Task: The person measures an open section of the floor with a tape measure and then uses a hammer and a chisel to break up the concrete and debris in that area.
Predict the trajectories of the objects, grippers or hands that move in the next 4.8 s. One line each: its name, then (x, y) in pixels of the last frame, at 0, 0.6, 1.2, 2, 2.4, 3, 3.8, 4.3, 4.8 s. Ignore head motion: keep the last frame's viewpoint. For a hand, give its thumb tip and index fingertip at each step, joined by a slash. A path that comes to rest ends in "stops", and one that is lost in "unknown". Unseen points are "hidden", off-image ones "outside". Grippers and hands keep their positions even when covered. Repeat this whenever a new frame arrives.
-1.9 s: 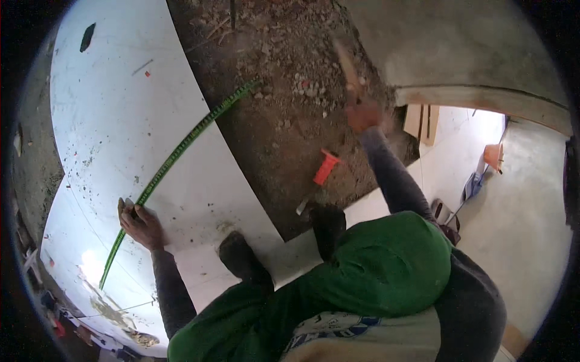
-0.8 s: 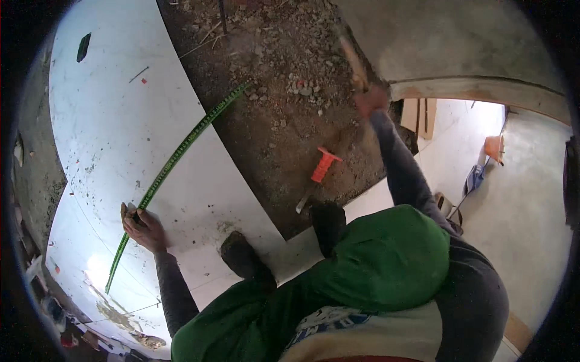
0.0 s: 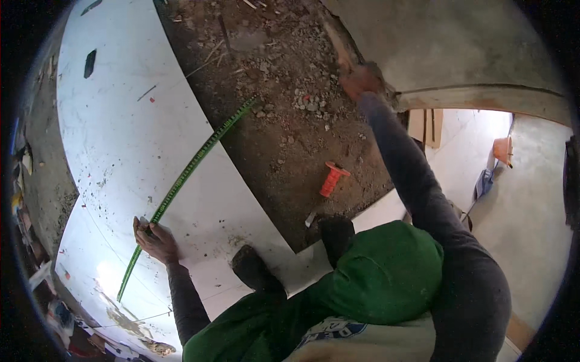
green tape measure: (181, 179) (173, 191) (167, 194) (174, 180) (177, 178) (173, 188) (175, 184) (176, 181) (177, 178)
wooden-handled hatchet hammer: (343, 52) (341, 47) (315, 93) (346, 73) (356, 88) (280, 116) (288, 112) (354, 90) (364, 91)
right hand: (335, 68)/(349, 79) (342, 60)/(345, 74) (321, 106)/(324, 111) (341, 84)/(354, 101) (348, 105)/(362, 109) (307, 128)/(319, 115) (312, 118)/(329, 106) (338, 103)/(353, 104) (360, 113)/(370, 116)

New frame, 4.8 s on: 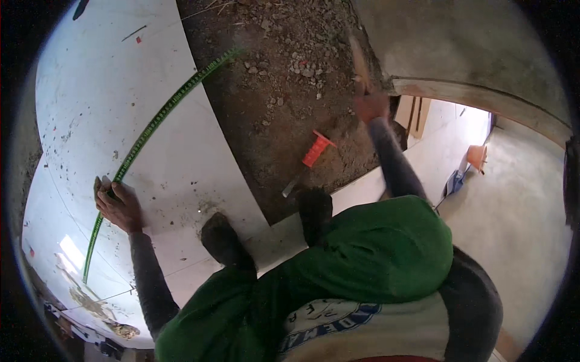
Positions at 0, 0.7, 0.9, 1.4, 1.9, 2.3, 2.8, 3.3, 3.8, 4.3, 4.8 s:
green tape measure: (148, 133) (145, 141) (144, 140) (144, 136) (143, 138) (144, 135) (145, 131) (142, 133) (140, 134) (149, 124) (136, 132)
wooden-handled hatchet hammer: (362, 69) (345, 77) (325, 68) (283, 90) (341, 89) (357, 85) (371, 91) (340, 93) (342, 103) (377, 106) (366, 107)
right hand: (354, 88)/(362, 94) (322, 104)/(337, 94) (324, 92)/(335, 95) (319, 109)/(328, 97) (348, 111)/(358, 107) (360, 107)/(372, 104) (366, 111)/(374, 121) (355, 115)/(367, 120) (363, 121)/(370, 121) (376, 124)/(386, 130) (366, 121)/(365, 140)

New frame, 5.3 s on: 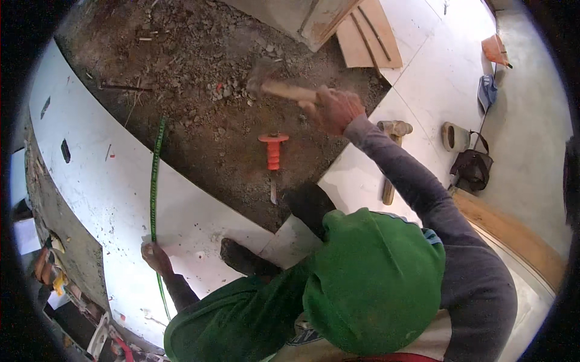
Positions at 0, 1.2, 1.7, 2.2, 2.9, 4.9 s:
wooden-handled hatchet hammer: (295, 92) (300, 92) (330, 75) (309, 92) (317, 92) (312, 64)
right hand: (310, 103)/(326, 99) (308, 104)/(327, 97) (336, 92)/(351, 93) (317, 103)/(334, 95) (325, 99)/(340, 92) (309, 76)/(321, 75)

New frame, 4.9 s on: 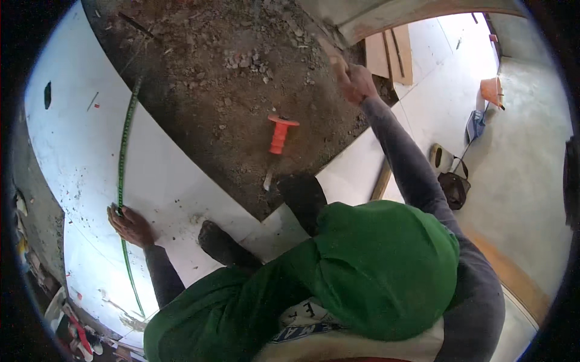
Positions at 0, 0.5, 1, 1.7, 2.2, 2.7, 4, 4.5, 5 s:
green tape measure: (121, 170) (124, 172) (123, 166) (146, 148) (164, 133) (186, 105) (173, 139) (190, 134) (173, 136)
wooden-handled hatchet hammer: (336, 61) (344, 65) (318, 67) (341, 125) (329, 120) stops
left hand: (125, 209)/(114, 206) (124, 207)/(113, 204) (124, 208)/(116, 202) (142, 167)/(136, 159) (131, 192)/(123, 184) (141, 159)/(135, 150) (147, 189)/(139, 180) unknown
right hand: (330, 71)/(338, 74) (339, 68)/(355, 88) (314, 73)/(321, 92) (338, 135)/(346, 146) (340, 133)/(350, 132) (256, 50)/(256, 64) (286, 44)/(277, 43) (286, 44)/(276, 43) (285, 47)/(272, 46)

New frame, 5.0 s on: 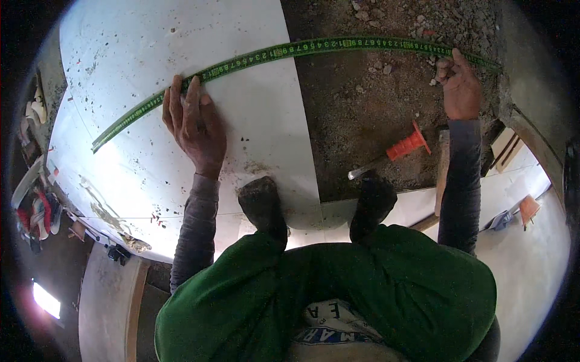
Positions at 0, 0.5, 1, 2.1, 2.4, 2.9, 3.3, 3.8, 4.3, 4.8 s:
green tape measure: (290, 50) (335, 46) (351, 36) (290, 48) (286, 46) (280, 47) (281, 46) (282, 46) (305, 44) (342, 41)
left hand: (203, 98)/(197, 79) (201, 101)/(192, 83) (196, 97)/(187, 79) (205, 93)/(200, 76) (207, 91)/(201, 74) (206, 91)/(202, 73) (211, 90)/(206, 72) (213, 90)/(205, 71) (206, 89)/(201, 72) (206, 93)/(198, 74)
right hand: (467, 69)/(452, 50) (443, 50)/(429, 52) (441, 45)/(423, 50) (453, 57)/(441, 45) (457, 60)/(446, 43) (459, 57)/(448, 45) (462, 60)/(451, 45) (460, 57)/(450, 43) (439, 55)/(433, 52) (448, 51)/(434, 56)

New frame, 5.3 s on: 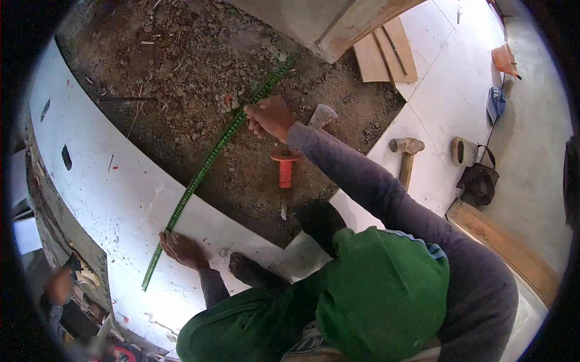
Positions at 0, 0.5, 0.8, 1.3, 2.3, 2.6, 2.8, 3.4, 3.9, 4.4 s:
green tape measure: (207, 165) (228, 175) (225, 184) (219, 195) (219, 196) (219, 194) (224, 190) (231, 168) stops
left hand: (177, 235)/(169, 231) (199, 239)/(188, 234) (204, 242)/(194, 237) (204, 239)/(194, 234) (204, 240)/(194, 233) (203, 238)/(195, 232) (203, 243)/(193, 238) (201, 246)/(189, 241) (197, 245)/(184, 240) (196, 244)/(185, 239)
right hand: (246, 108)/(250, 122) (277, 110)/(277, 119) (283, 111)/(280, 113) (296, 98)/(291, 94) (297, 97)/(293, 93) (294, 104)/(291, 104) (282, 114)/(285, 115) (268, 114)/(268, 128) stops

